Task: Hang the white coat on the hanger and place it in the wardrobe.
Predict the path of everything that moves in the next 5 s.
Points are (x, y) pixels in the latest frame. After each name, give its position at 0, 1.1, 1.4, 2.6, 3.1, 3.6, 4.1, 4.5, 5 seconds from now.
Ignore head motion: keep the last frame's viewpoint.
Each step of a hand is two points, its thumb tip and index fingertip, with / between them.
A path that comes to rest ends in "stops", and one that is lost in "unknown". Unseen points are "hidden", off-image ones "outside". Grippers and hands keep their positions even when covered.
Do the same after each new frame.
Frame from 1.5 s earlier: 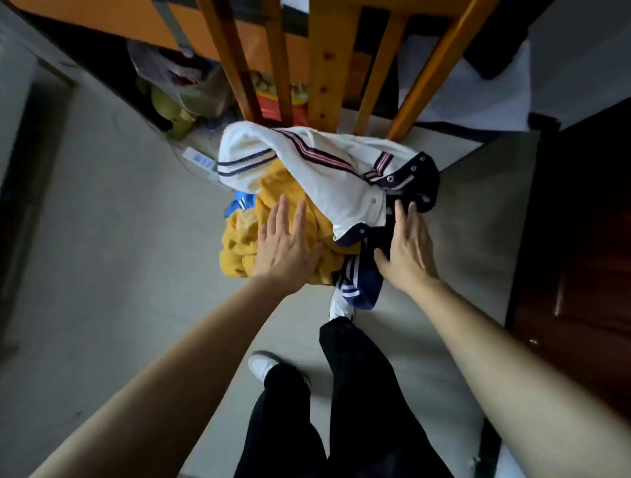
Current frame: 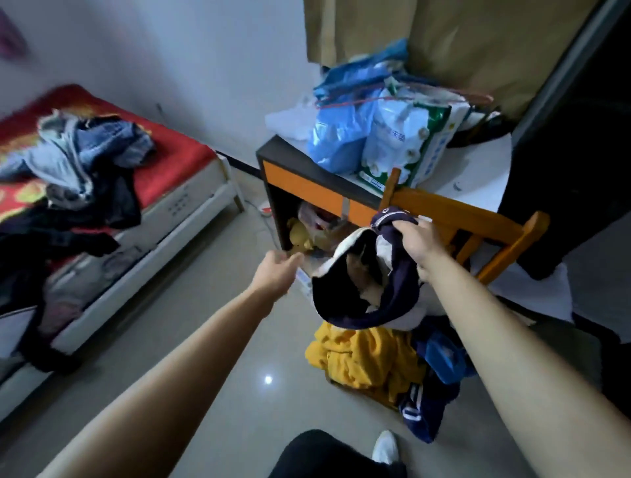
white jacket with navy collar: (370, 276) (213, 278) (63, 366) outside hidden hidden hidden hidden hidden
left hand: (300, 251)/(293, 265) (104, 131)/(120, 117) outside unknown
right hand: (393, 225)/(385, 226) (219, 165)/(234, 100) (34, 183)/(34, 195) unknown

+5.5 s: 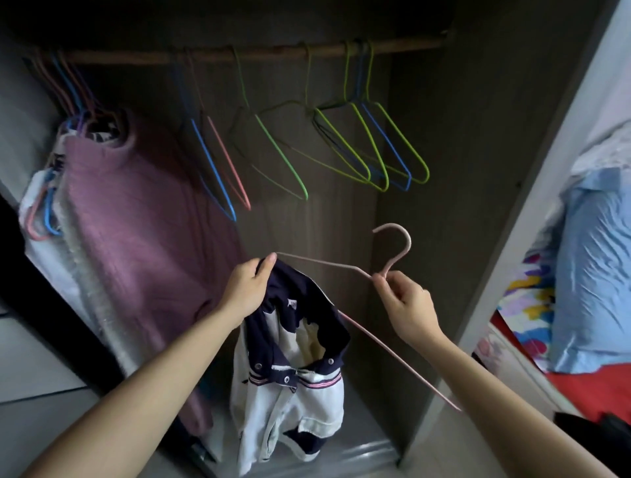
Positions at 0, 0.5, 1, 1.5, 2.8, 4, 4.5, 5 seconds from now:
white jacket with navy collar: (291, 370) (320, 390) (358, 401) (380, 372) (353, 380) (361, 394) (384, 385) (386, 396)
pale pink hanger: (370, 301) (433, 360) (442, 351) (460, 335) (402, 294) (366, 297) (427, 328) (393, 311)
left hand: (272, 253)/(263, 281) (314, 260)/(294, 277) (365, 276)/(349, 284) (374, 268)/(373, 249) (416, 264)/(360, 268) (379, 268)/(348, 284) (455, 329)/(396, 308) (407, 298)/(366, 302)
right hand: (376, 276)/(376, 290) (442, 348)/(458, 382) (441, 317)/(436, 349) (457, 285)/(443, 323) (505, 330)/(485, 330) (493, 336)/(475, 342) (510, 334)/(522, 353) (521, 365)/(513, 354)

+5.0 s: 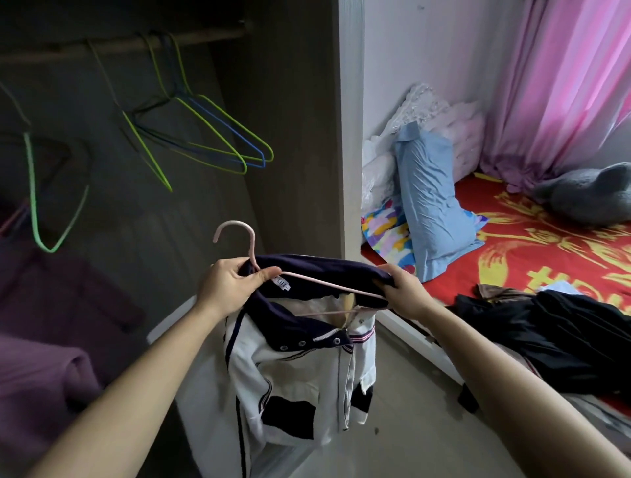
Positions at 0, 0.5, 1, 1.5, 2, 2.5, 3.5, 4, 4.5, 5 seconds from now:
white jacket with navy collar: (291, 355) (324, 362) (315, 354) (311, 361) (317, 354) (323, 318) (331, 331) (308, 321) (283, 309) (261, 308)
pale pink hanger: (271, 281) (272, 285) (314, 285) (298, 287) (301, 264) (313, 209) (326, 224) (295, 206) (278, 188) (262, 196)
left hand: (277, 265)/(248, 283) (281, 281)/(280, 282) (324, 281)/(299, 288) (296, 305)/(300, 294) (286, 266)/(284, 245) (267, 297)/(256, 284) (206, 242)/(209, 235) (175, 249)/(189, 241) (202, 230)/(193, 238) (144, 196)/(164, 233)
right hand: (380, 283)/(374, 278) (393, 271)/(384, 276) (411, 269)/(423, 278) (353, 284)/(347, 262) (328, 266)/(339, 262) (341, 213)/(356, 218) (354, 227)/(360, 232) (322, 204)/(332, 211) (317, 168)/(321, 184) (284, 195)/(299, 206)

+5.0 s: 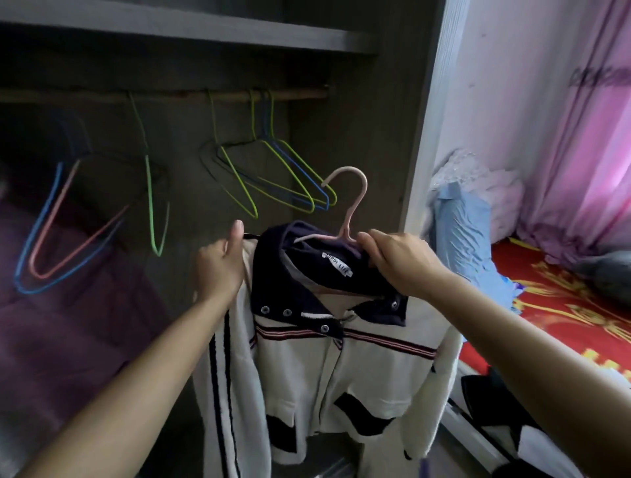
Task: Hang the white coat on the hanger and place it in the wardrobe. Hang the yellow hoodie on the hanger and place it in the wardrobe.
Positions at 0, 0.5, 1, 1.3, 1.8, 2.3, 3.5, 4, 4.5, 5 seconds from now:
white jacket with navy collar: (330, 345) (309, 338) (312, 336) (315, 348) (282, 326) (218, 259) (217, 296) (217, 296) hidden hidden
pale pink hanger: (343, 239) (315, 233) (307, 239) (312, 247) (229, 198) (168, 113) (156, 160) hidden hidden hidden
left hand: (235, 223)/(243, 258) (216, 225)/(212, 265) (212, 233)/(212, 269) (227, 228)/(223, 265) (160, 146)/(151, 120) (109, 126)/(90, 78) (177, 231)/(174, 204) (348, 341)/(345, 301) unknown
right hand: (361, 240)/(370, 252) (375, 235)/(380, 242) (398, 241)/(400, 242) (326, 259)/(342, 273) (245, 207)/(244, 226) (180, 132)/(184, 148) (257, 214)/(269, 193) (434, 360)/(466, 333) unknown

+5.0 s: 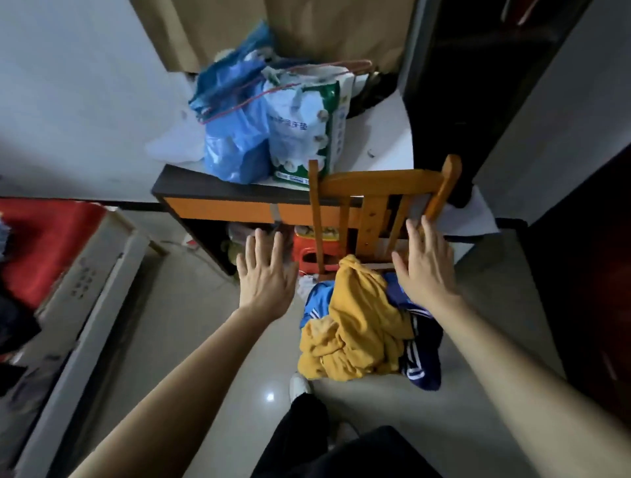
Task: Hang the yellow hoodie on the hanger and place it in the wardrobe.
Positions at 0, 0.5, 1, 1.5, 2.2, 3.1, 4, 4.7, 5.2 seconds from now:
yellow hoodie: (350, 325) (350, 325) (351, 322) (350, 314) (385, 222) (339, 224) (207, 309) outside outside
left hand: (295, 261)/(275, 233) (343, 287)/(333, 272) (342, 338)/(331, 312) (310, 277)/(313, 288) (286, 189)/(286, 178) (335, 117)/(345, 132) outside outside unknown
right hand: (395, 253)/(412, 221) (412, 324)/(434, 309) (379, 342)/(396, 332) (397, 297)/(399, 305) (484, 159)/(477, 164) (412, 244)/(435, 202) (221, 207)/(226, 230) outside outside

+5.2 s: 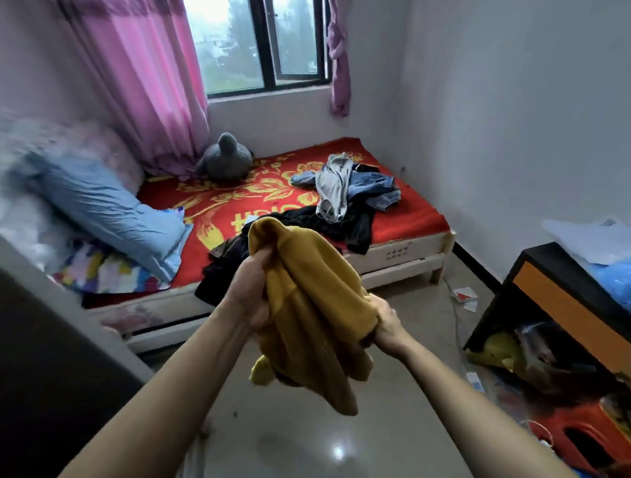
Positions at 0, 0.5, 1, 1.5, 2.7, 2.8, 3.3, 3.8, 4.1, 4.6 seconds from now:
yellow hoodie: (311, 306) (268, 299) (227, 373) (72, 432) outside outside outside outside outside outside
lime green hanger: hidden outside outside outside outside outside outside outside outside (133, 314)
left hand: (276, 240)/(305, 248) (213, 303)/(181, 295) (129, 370)/(128, 359) outside outside outside outside outside outside outside
right hand: (359, 316)/(356, 302) (245, 206)/(252, 220) (198, 306)/(205, 254) (63, 373)/(72, 355) outside outside outside outside outside (94, 337)/(90, 348)

